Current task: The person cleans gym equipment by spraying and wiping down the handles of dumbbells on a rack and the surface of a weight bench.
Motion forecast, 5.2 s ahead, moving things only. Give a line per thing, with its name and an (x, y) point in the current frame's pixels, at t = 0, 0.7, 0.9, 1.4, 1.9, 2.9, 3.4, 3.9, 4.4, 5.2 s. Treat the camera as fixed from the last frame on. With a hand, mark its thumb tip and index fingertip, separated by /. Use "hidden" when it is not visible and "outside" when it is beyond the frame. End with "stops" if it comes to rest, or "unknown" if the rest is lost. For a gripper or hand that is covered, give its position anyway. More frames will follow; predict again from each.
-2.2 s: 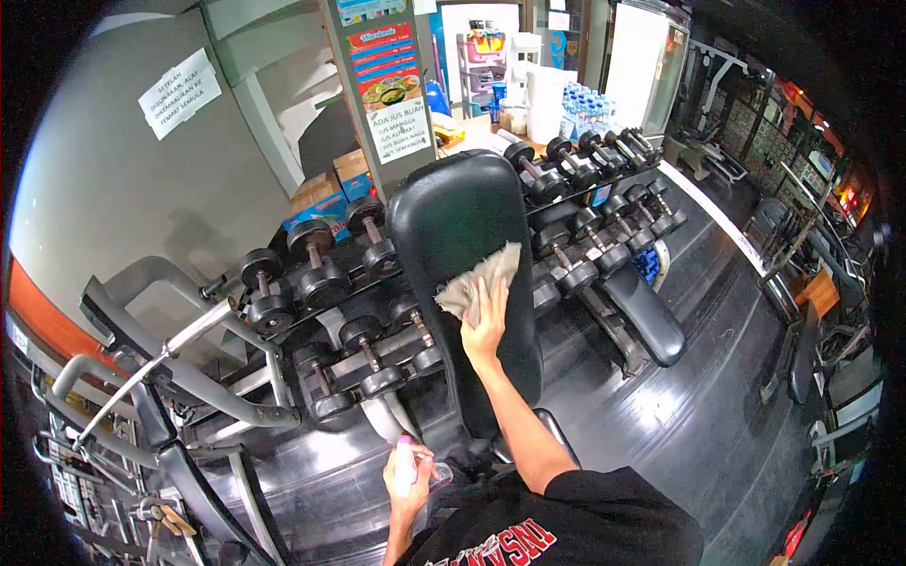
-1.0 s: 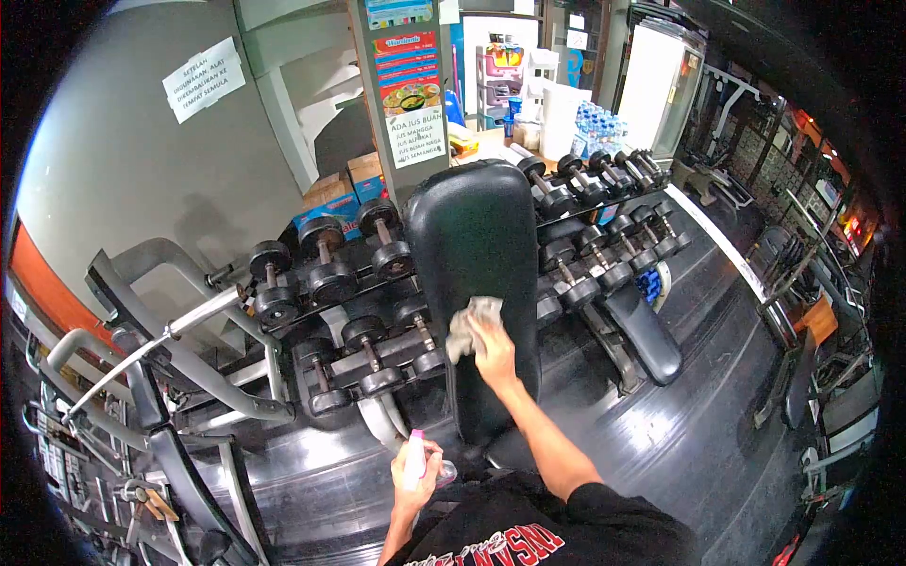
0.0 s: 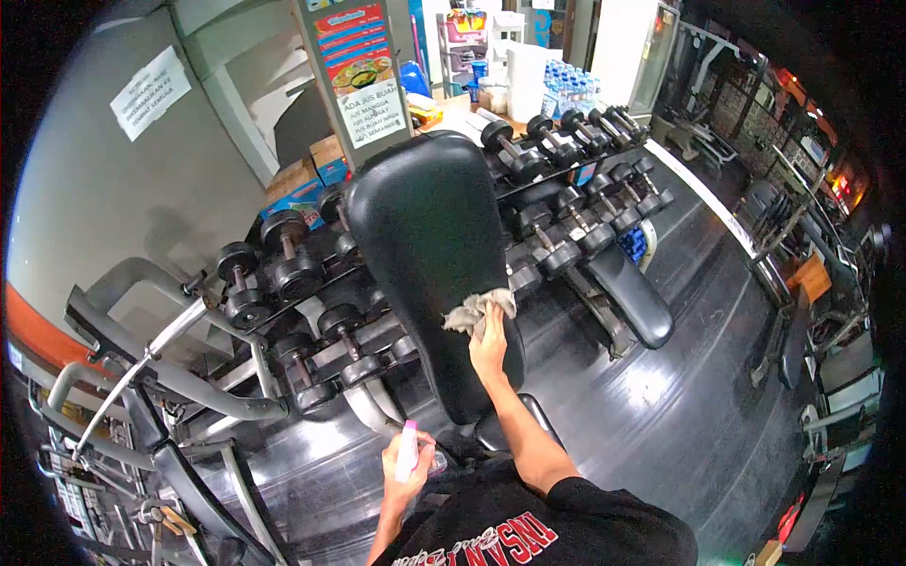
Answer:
beige cleaning cloth: (478, 308) (509, 259) (519, 305) (490, 157) (511, 275) (513, 303) (517, 325) (507, 328) (505, 335) (489, 345)
spray bottle with pink nozzle: (413, 451) (436, 434) (439, 428) (451, 416) (452, 416) (428, 426) (427, 427) (423, 435) (408, 441) (407, 452)
left hand: (430, 443)/(425, 436) (454, 426)/(450, 421) (456, 421)/(450, 415) (471, 408)/(466, 403) (469, 408)/(464, 401) (445, 419)/(440, 413) (444, 419)/(440, 415) (441, 426)/(435, 420) (425, 434)/(419, 426) (424, 442)/(417, 437)
right hand: (478, 321)/(490, 294) (507, 266)/(516, 249) (516, 312)/(519, 301) (493, 166)/(493, 152) (509, 278)/(511, 265) (513, 310)/(516, 301) (511, 324)/(519, 324) (500, 334)/(510, 333) (493, 345)/(511, 336) (480, 359)/(500, 342)

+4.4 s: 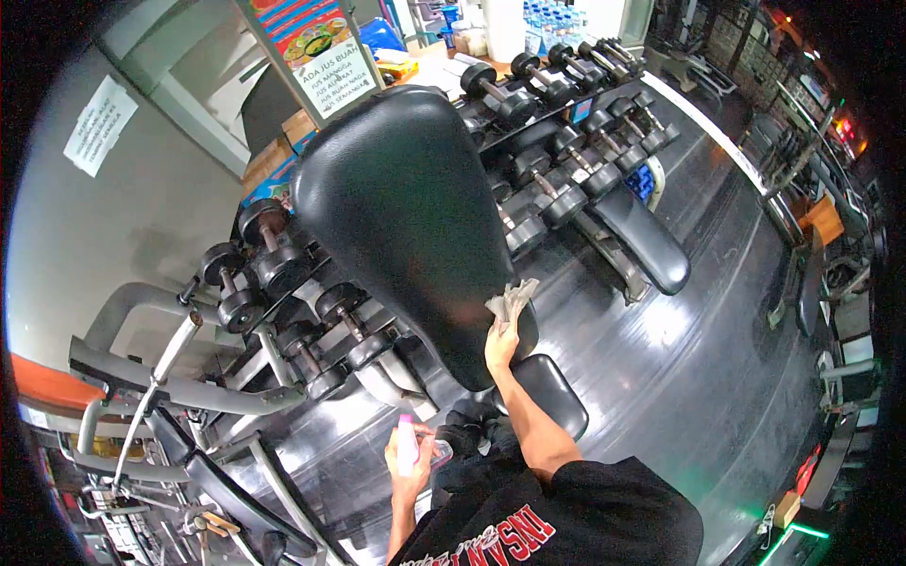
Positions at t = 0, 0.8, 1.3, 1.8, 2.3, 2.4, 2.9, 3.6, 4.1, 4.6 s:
beige cleaning cloth: (511, 301) (494, 317) (483, 351) (449, 354) (440, 368) (408, 362) (444, 366) (532, 307) (423, 406) (556, 386)
spray bottle with pink nozzle: (413, 444) (414, 456) (385, 480) (377, 492) (376, 498) (375, 497) (377, 487) (414, 478) (443, 480) (474, 468)
left hand: (431, 434)/(423, 427) (430, 444)/(423, 438) (402, 468)/(394, 463) (390, 484)/(384, 480) (388, 489)/(384, 486) (388, 488)/(384, 484) (390, 479)/(385, 474) (428, 467)/(422, 463) (452, 466)/(449, 465) (489, 463)/(485, 456)
right hand: (499, 315)/(518, 302) (487, 332)/(506, 312) (468, 358)/(484, 343) (444, 363)/(457, 348) (435, 359)/(429, 358) (419, 355)/(409, 353) (461, 362)/(450, 349) (525, 307)/(528, 304) (435, 401)/(433, 402) (570, 377)/(554, 372)

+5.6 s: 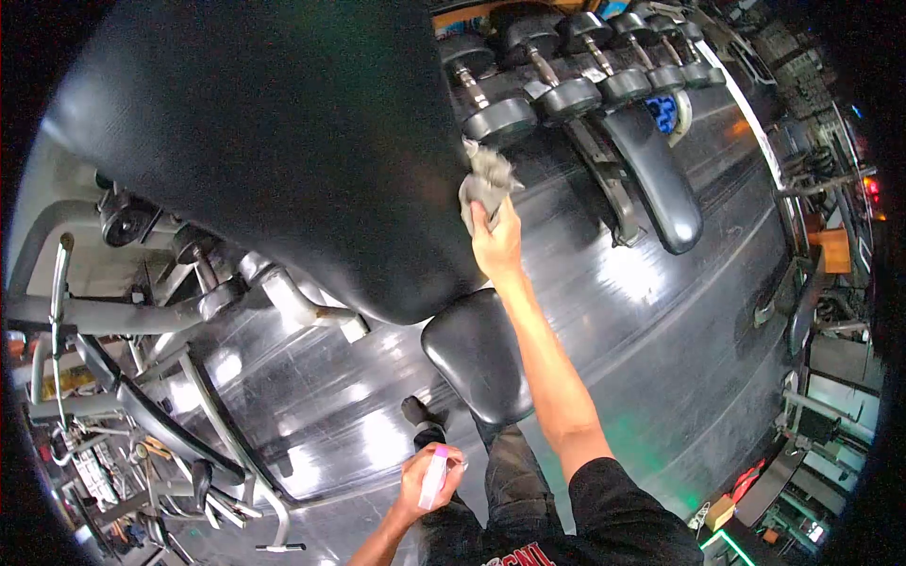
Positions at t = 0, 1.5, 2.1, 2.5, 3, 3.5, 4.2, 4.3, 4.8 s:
beige cleaning cloth: (486, 184) (499, 273) (431, 316) (398, 329) (344, 304) (423, 363) (474, 239) (485, 247) (486, 234)
spray bottle with pink nozzle: (436, 477) (422, 493) (373, 514) (345, 525) (348, 545) (361, 528) (390, 491) (391, 487) (391, 478)
left hand: (461, 463)/(458, 454) (444, 481)/(439, 471) (392, 503)/(385, 493) (363, 516)/(354, 507) (362, 534)/(354, 527) (381, 514)/(373, 508) (410, 474)/(404, 464) (411, 472)/(404, 461) (407, 463)/(397, 452)
right hand: (472, 199)/(488, 175) (498, 260)/(492, 264) (427, 311)/(428, 309) (403, 315)/(397, 315) (350, 299)/(338, 282) (437, 360)/(425, 347) (476, 262)/(493, 220) (480, 269)/(498, 235) (477, 258)/(486, 235)

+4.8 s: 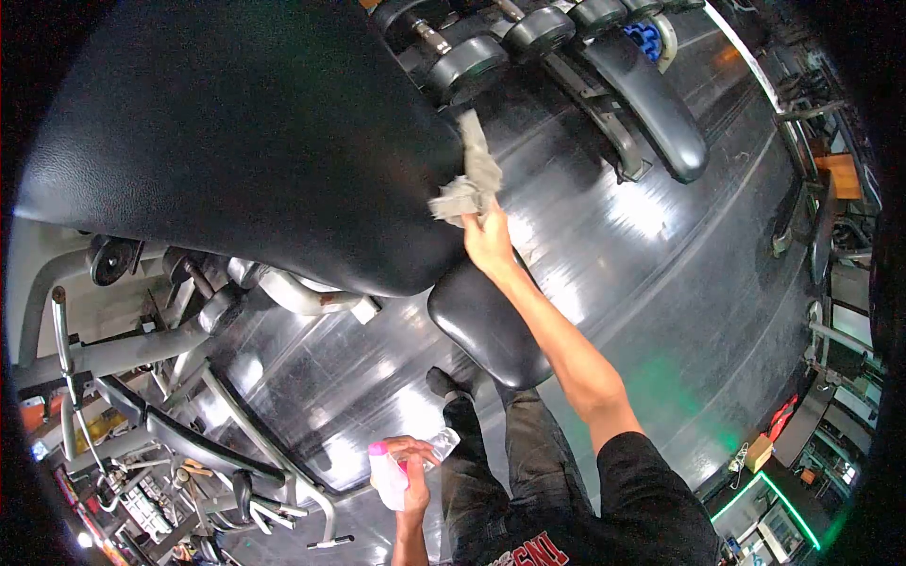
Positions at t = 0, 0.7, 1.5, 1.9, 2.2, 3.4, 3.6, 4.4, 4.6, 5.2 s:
beige cleaning cloth: (470, 181) (462, 215) (415, 225) (449, 255) (426, 234) (417, 284) (416, 292) (401, 301) (369, 302) (373, 301)
spray bottle with pink nozzle: (401, 468) (386, 482) (370, 500) (356, 505) (350, 514) (349, 517) (349, 521) (348, 513) (347, 518) (354, 504)
left hand: (416, 450)/(404, 438) (400, 464)/(393, 455) (386, 484)/(378, 470) (370, 491)/(362, 478) (361, 500)/(353, 486) (361, 503)/(359, 498) (363, 508)/(360, 502) (362, 500)/(357, 497) (358, 504)/(353, 502) (363, 491)/(358, 487)
right hand: (464, 209)/(470, 183) (443, 231)/(447, 217) (404, 250)/(412, 218) (441, 256)/(445, 262) (399, 254)/(408, 237) (409, 288)/(413, 276) (418, 280)/(406, 278) (403, 294)/(396, 287) (368, 308)/(362, 290) (391, 313)/(366, 300)

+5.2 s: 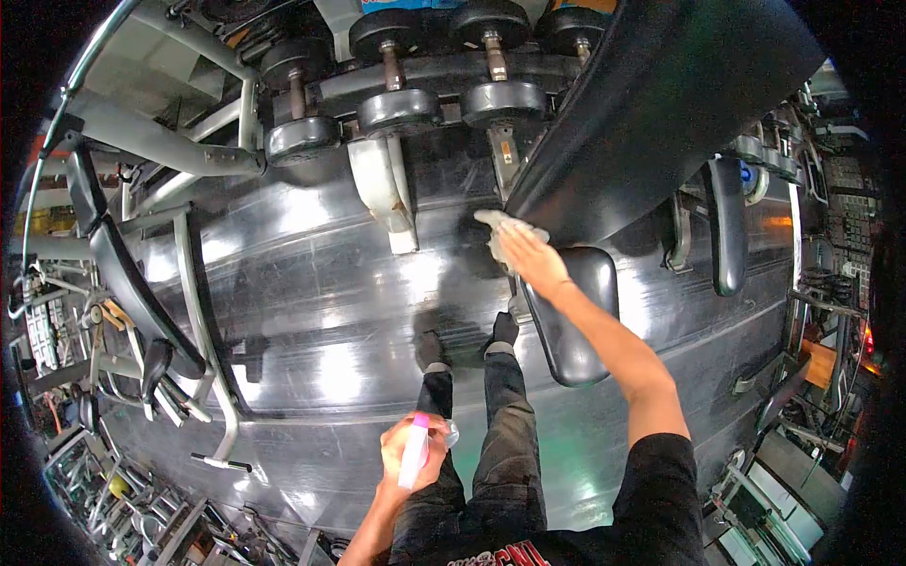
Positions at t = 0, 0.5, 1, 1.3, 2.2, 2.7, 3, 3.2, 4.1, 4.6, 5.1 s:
beige cleaning cloth: (507, 233) (513, 244) (630, 217) (608, 357) (665, 479) (695, 358) (645, 278) (585, 260) (599, 260) (522, 301) (608, 272)
spray bottle with pink nozzle: (419, 449) (431, 459) (415, 481) (419, 503) (490, 518) (609, 446) (611, 400) (594, 400) (575, 417) (575, 432) (561, 438)
left hand: (438, 435)/(442, 428) (452, 442)/(453, 435) (438, 466)/(442, 459) (442, 499)/(446, 489) (513, 521)/(515, 510) (625, 431)/(622, 426) (623, 386)/(622, 378) (604, 385)/(602, 379) (586, 402)/(584, 396) (583, 415)/(582, 409) (572, 424)/(570, 417)
right hand: (517, 254)/(501, 229) (515, 267)/(507, 245) (639, 245)/(634, 215) (632, 360)/(621, 336) (700, 466)/(694, 449) (709, 348)/(693, 340) (646, 277)/(638, 271) (591, 269)/(588, 253) (605, 272)/(598, 251) (528, 300)/(518, 297) (615, 287)/(612, 266)

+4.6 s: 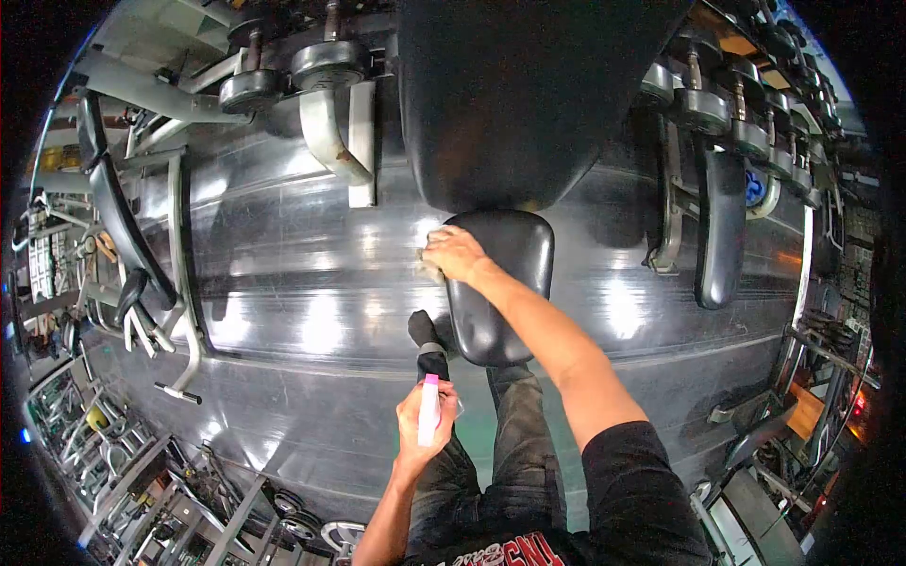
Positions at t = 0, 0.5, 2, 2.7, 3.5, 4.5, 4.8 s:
beige cleaning cloth: (433, 259) (543, 243) (447, 243) (490, 339) (524, 252) (492, 273) (493, 229)
spray bottle with pink nozzle: (430, 409) (416, 412) (362, 418) (389, 415) (405, 423) (401, 422) (409, 427)
left hand: (446, 392)/(444, 384) (433, 400)/(431, 390) (378, 402)/(375, 395) (407, 401)/(403, 393) (422, 411)/(419, 400) (419, 411)/(417, 400) (426, 414)/(424, 404)
right hand: (439, 259)/(430, 254) (548, 260)/(549, 237) (449, 254)/(444, 240) (499, 342)/(494, 325) (518, 272)/(535, 245) (513, 293)/(511, 271) (494, 243)/(504, 217)

